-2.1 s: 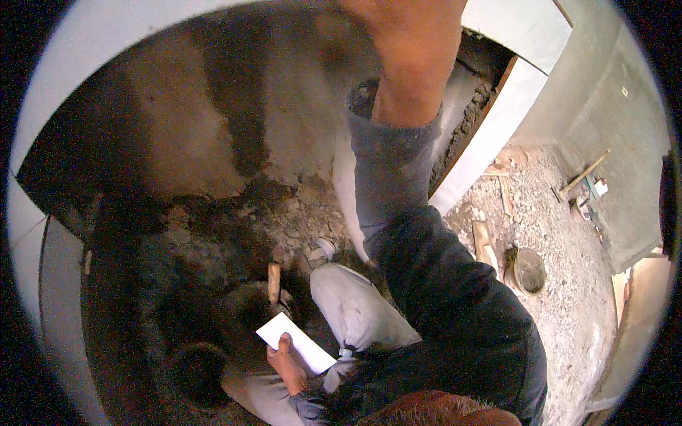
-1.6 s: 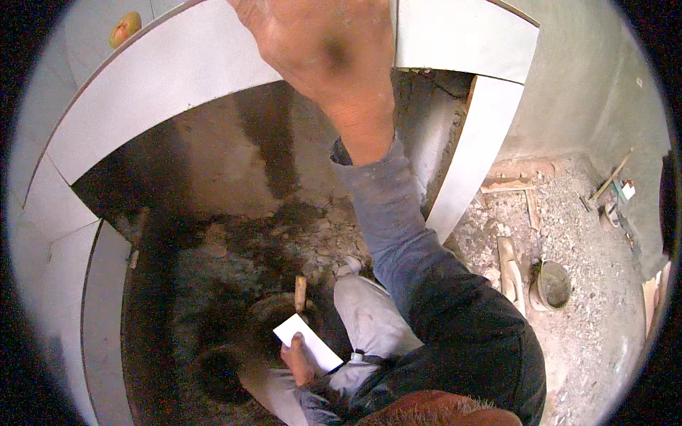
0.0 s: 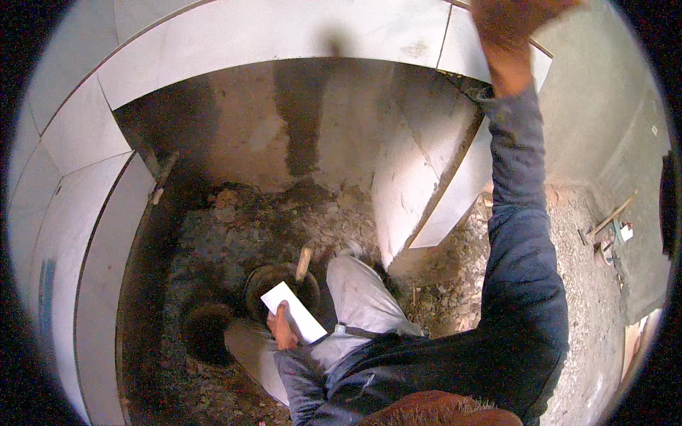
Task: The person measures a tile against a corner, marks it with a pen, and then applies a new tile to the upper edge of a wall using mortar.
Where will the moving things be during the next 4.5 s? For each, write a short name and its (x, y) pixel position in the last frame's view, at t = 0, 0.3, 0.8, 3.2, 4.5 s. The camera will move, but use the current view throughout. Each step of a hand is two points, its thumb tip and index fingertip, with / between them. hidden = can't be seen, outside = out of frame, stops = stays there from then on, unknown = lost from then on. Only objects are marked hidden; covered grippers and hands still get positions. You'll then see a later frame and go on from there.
white rectangular tile piece: (293, 313) (293, 309) (294, 310) (363, 254) (338, 239)
left hand: (283, 302)/(281, 299) (283, 301)/(281, 296) (281, 300)/(280, 298) (375, 216)/(362, 205) (333, 221)/(327, 218)

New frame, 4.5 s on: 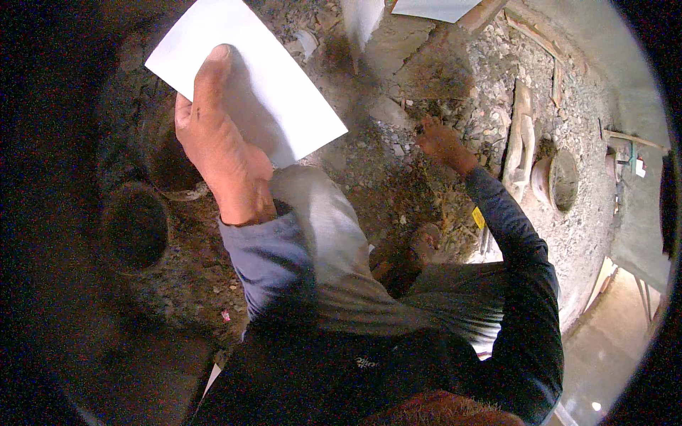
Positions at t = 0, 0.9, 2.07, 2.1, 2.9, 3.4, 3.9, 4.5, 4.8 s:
white rectangular tile piece: (247, 81) (206, 103) (204, 111) (203, 112) (426, 156) (416, 133) (419, 124) (452, 112) (453, 110)
small gray metal trowel: (399, 117) (373, 37) (460, 118) (468, 109) hidden hidden hidden hidden hidden
left hand: (218, 50)/(217, 47) (163, 87)/(172, 77) (167, 100)/(177, 86) (167, 102)/(176, 90) (425, 125)/(419, 111) (425, 112)/(414, 107) (437, 110)/(419, 98) (467, 103)/(449, 84) (473, 105)/(455, 86)
right hand: (415, 144)/(420, 129) (366, 62)/(379, 64) (480, 131)/(481, 112) (487, 125)/(490, 106) (464, 94)/(470, 88) (471, 105)/(477, 106) (471, 100)/(473, 104) (482, 90)/(481, 95) (484, 84)/(482, 88)

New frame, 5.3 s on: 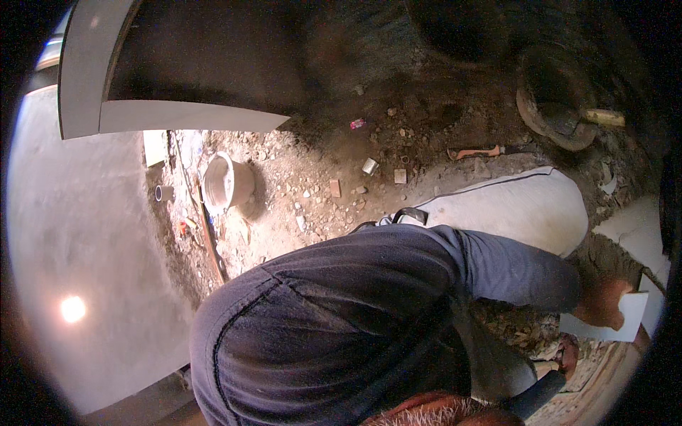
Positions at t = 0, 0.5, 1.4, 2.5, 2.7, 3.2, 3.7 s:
white rectangular tile piece: (604, 316) (601, 306) (597, 294) (591, 293) (587, 298) (582, 289) (579, 291)
left hand: (609, 320)/(613, 307) (611, 318)/(615, 303) (613, 296)/(612, 285) (605, 302)/(606, 288) (600, 301)/(601, 288) (594, 300)/(593, 285) (590, 299)/(590, 286)
right hand: (569, 333)/(565, 326) (561, 343)/(558, 339) (556, 328)/(550, 336) (611, 333)/(615, 319) (607, 317)/(612, 306) (598, 309)/(601, 304) (592, 312)/(599, 306)

